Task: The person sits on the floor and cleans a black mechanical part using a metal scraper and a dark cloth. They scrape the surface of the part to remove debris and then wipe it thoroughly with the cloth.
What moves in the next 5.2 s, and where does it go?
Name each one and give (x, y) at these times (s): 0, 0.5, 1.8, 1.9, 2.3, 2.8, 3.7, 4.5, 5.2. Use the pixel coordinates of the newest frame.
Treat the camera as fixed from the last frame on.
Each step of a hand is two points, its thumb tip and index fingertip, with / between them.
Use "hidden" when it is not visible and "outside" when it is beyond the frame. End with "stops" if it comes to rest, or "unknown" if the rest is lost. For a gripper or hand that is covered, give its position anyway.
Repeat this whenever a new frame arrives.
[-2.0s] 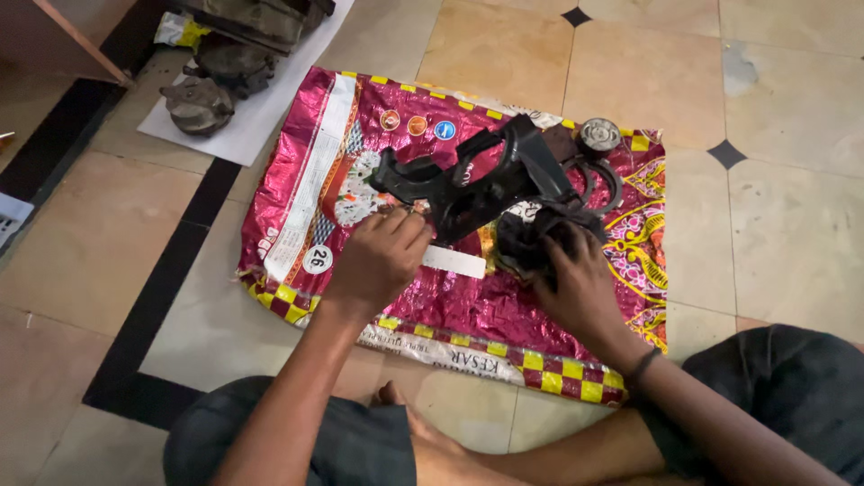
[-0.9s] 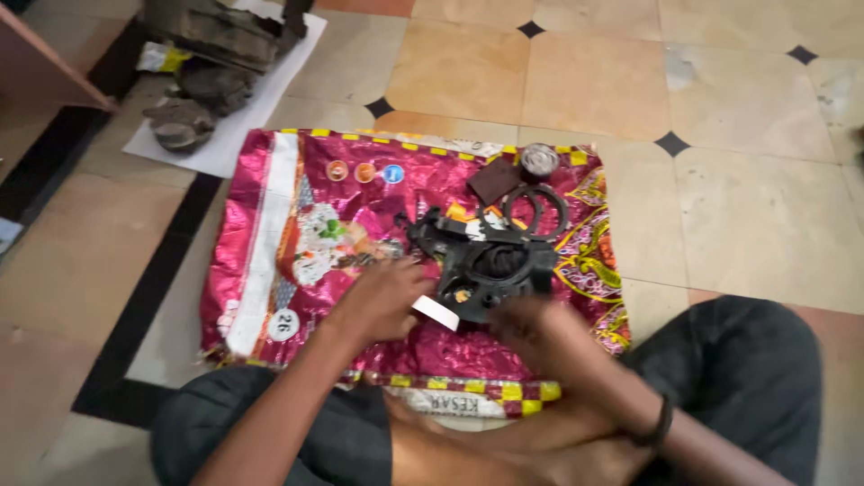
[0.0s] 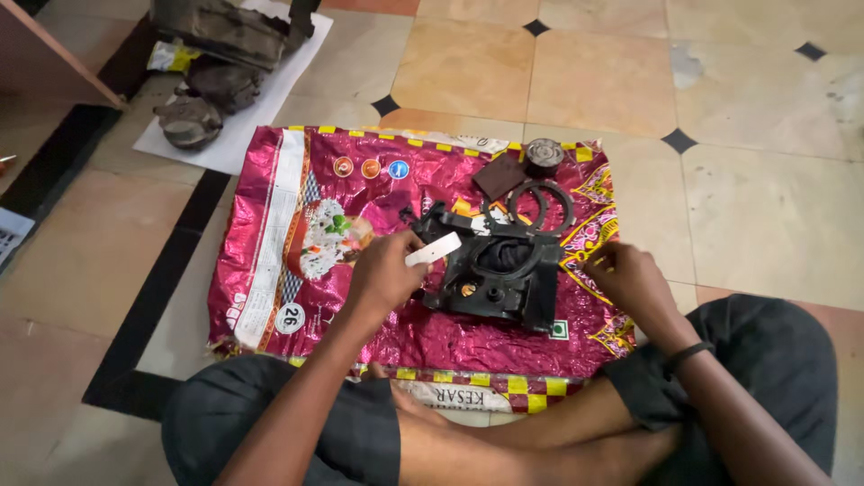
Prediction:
black mechanical housing: (491, 274) (496, 256) stops
flat metal scraper: (424, 252) (412, 226) (499, 236) (495, 233) (497, 240) (491, 246) (473, 241) (503, 243) (508, 231)
left hand: (427, 267)/(421, 251) (415, 233)/(413, 219) (509, 250)/(504, 247) (510, 250)/(510, 242) (508, 254)/(509, 239) (500, 261)/(503, 241) (484, 251)/(484, 247) (509, 243)/(500, 242) (515, 239)/(501, 241)
right hand: (585, 266)/(598, 260) (529, 249)/(527, 249) (532, 238)/(520, 232) stops

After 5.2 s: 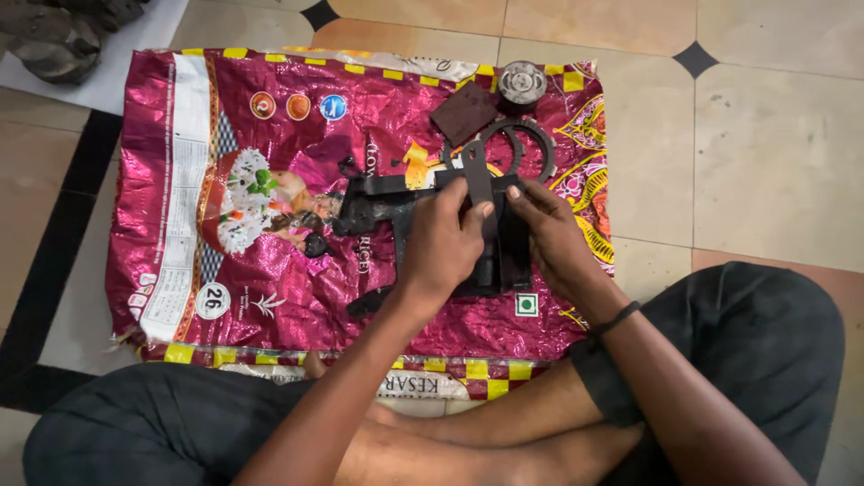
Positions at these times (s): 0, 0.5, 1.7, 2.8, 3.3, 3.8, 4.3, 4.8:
black mechanical housing: (452, 236) (454, 236) (455, 242) (432, 250) (432, 250) (432, 250) (438, 246) (436, 242)
flat metal scraper: (479, 192) (487, 194) (384, 173) (393, 184) (431, 213) (416, 223) (441, 229) (444, 223)
dark cloth: hidden hidden (496, 225) (506, 222) (505, 241) (532, 221) (510, 246) (505, 244)
left hand: (488, 203)/(470, 205) (493, 211)/(488, 199) (400, 180)/(397, 175) (400, 183)/(393, 181) (458, 211)/(453, 207) (435, 232)/(434, 234) (456, 236)/(441, 237) (455, 232)/(443, 231)
right hand: (512, 194)/(498, 189) (512, 196)/(499, 184) (509, 189)/(487, 192) (541, 207)/(538, 198) (507, 228)/(516, 196) (534, 189)/(554, 161) (493, 228)/(506, 183) (487, 242)/(501, 181)

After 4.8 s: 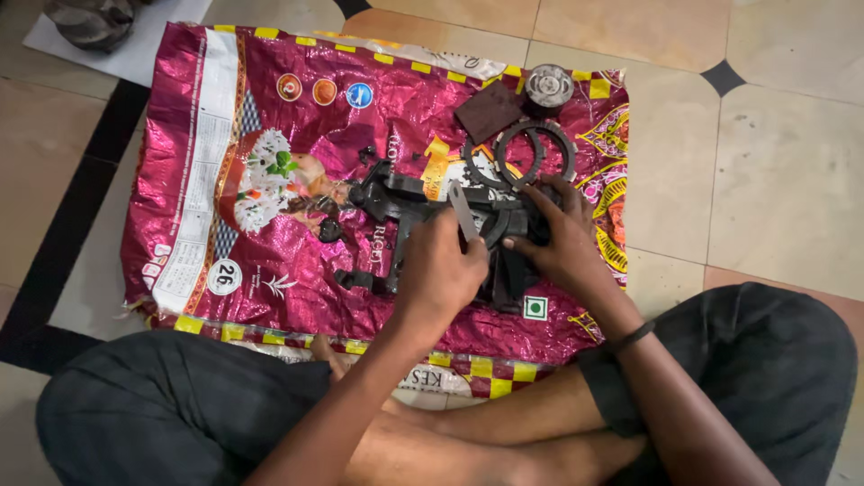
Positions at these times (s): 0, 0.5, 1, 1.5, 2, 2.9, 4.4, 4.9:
black mechanical housing: (462, 243) (456, 241) (452, 246) (448, 249) (463, 240) (497, 217) stops
flat metal scraper: (467, 224) (462, 225) (433, 220) (468, 226) (464, 237) (415, 243) (456, 246) (422, 233)
dark cloth: (524, 250) (519, 249) (519, 253) (517, 252) (528, 252) (570, 237) stops
left hand: (478, 235)/(465, 232) (475, 233)/(468, 229) (447, 226)/(441, 226) (477, 233)/(469, 226) (477, 258)/(472, 238) (430, 243)/(428, 241) (470, 247)/(462, 244) (436, 228)/(431, 226)
right hand: (505, 247)/(524, 186) (504, 247)/(519, 194) (503, 248)/(520, 195) (503, 258)/(517, 194) (510, 248)/(530, 190) (555, 229)/(579, 187) (549, 236)/(570, 190) (548, 243)/(564, 195)

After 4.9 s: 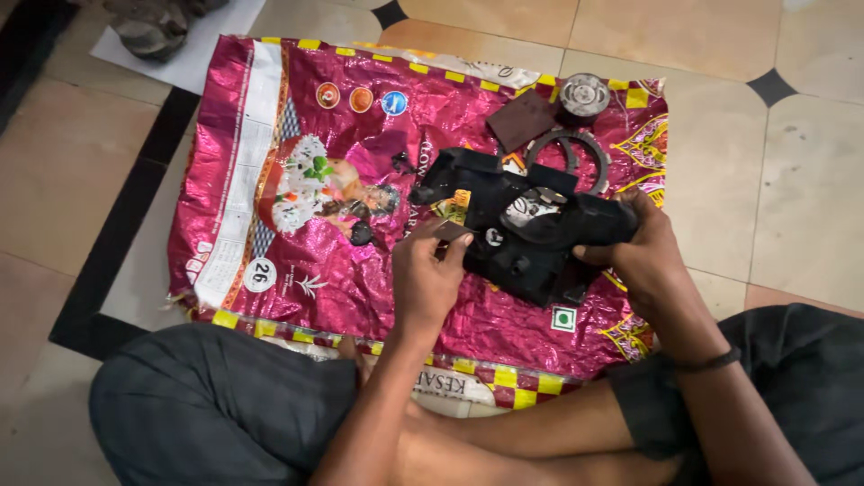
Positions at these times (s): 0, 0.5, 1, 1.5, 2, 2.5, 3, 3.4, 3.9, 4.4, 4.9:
black mechanical housing: (527, 229) (526, 228) (526, 232) (524, 224) (522, 231) (525, 233) (514, 234) (518, 230) (519, 233) (564, 230) (561, 238)
flat metal scraper: (452, 238) (474, 242) (452, 223) (471, 226) (387, 191) (404, 194) (384, 170) (378, 172) (381, 165) (394, 178) (407, 206)
dark cloth: (601, 243) (598, 241) (596, 245) (589, 242) (574, 268) (573, 276) (561, 279) (554, 284) (556, 305) stops
left hand: (466, 233)/(462, 231) (490, 242)/(482, 245) (461, 212)/(461, 208) (490, 220)/(486, 220) (403, 191)/(402, 181) (412, 192)/(411, 189) (397, 174)/(393, 179) (391, 172)/(387, 173) (396, 171)/(390, 166) (404, 175)/(392, 156) (420, 207)/(412, 196)
right hand: (579, 253)/(598, 205) (578, 248)/(601, 201) (580, 251)/(586, 199) (579, 236)/(575, 186) (579, 232)/(575, 200) (586, 232)/(577, 211) (575, 226)/(569, 205) (571, 221)/(569, 207) (552, 193)/(551, 189) (567, 175)/(579, 164) (570, 182)/(584, 181)

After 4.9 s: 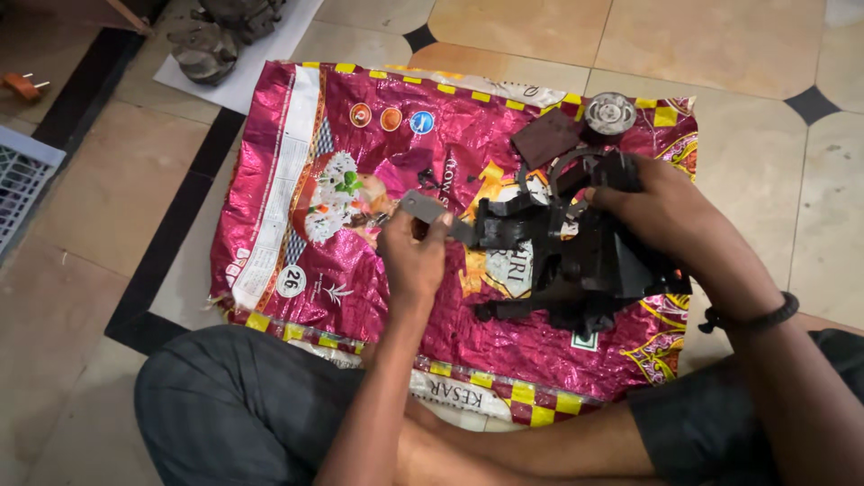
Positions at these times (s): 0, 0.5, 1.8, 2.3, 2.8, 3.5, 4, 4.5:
flat metal scraper: (435, 216) (442, 222) (451, 205) (442, 204) (443, 198) (425, 203) (441, 211) (441, 208)
left hand: (447, 218)/(440, 207) (453, 221)/(447, 212) (471, 212)/(465, 217) (459, 206)/(453, 214) (461, 209)/(454, 203) (436, 203)/(437, 194) (456, 214)/(451, 214) (455, 209)/(454, 209)
right hand: (597, 194)/(611, 194) (597, 194)/(611, 183) (609, 186)/(624, 176) (593, 186)/(600, 170) (592, 187)/(607, 179) (588, 189)/(602, 169) (586, 183)/(604, 153) (587, 189)/(615, 157)

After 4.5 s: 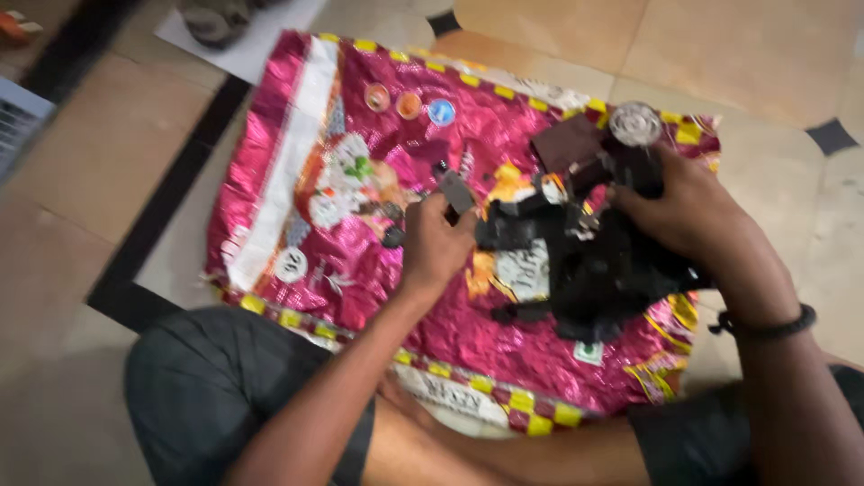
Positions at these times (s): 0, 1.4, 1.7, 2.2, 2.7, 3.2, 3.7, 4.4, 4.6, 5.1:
black mechanical housing: (605, 250) (593, 244) (597, 246) (598, 245) (600, 243) (591, 245) (592, 241) stops
flat metal scraper: (459, 198) (438, 186) (439, 176) (442, 193) (415, 161) (451, 182) (448, 184) (444, 203) (450, 210) (435, 207)
left hand: (473, 201)/(472, 201) (452, 177)/(456, 180) (447, 183)/(448, 173) (460, 191)/(460, 187) (423, 168)/(426, 174) (466, 183)/(464, 185) (461, 189)/(457, 187) (458, 205)/(450, 204) (459, 215)/(453, 215) (436, 204)/(426, 193)
right hand: (612, 192)/(643, 162) (615, 199)/(647, 152) (627, 206)/(643, 181) (627, 202)/(637, 184) (637, 203)/(646, 198) (624, 203)/(638, 188) (621, 201)/(638, 179) stops

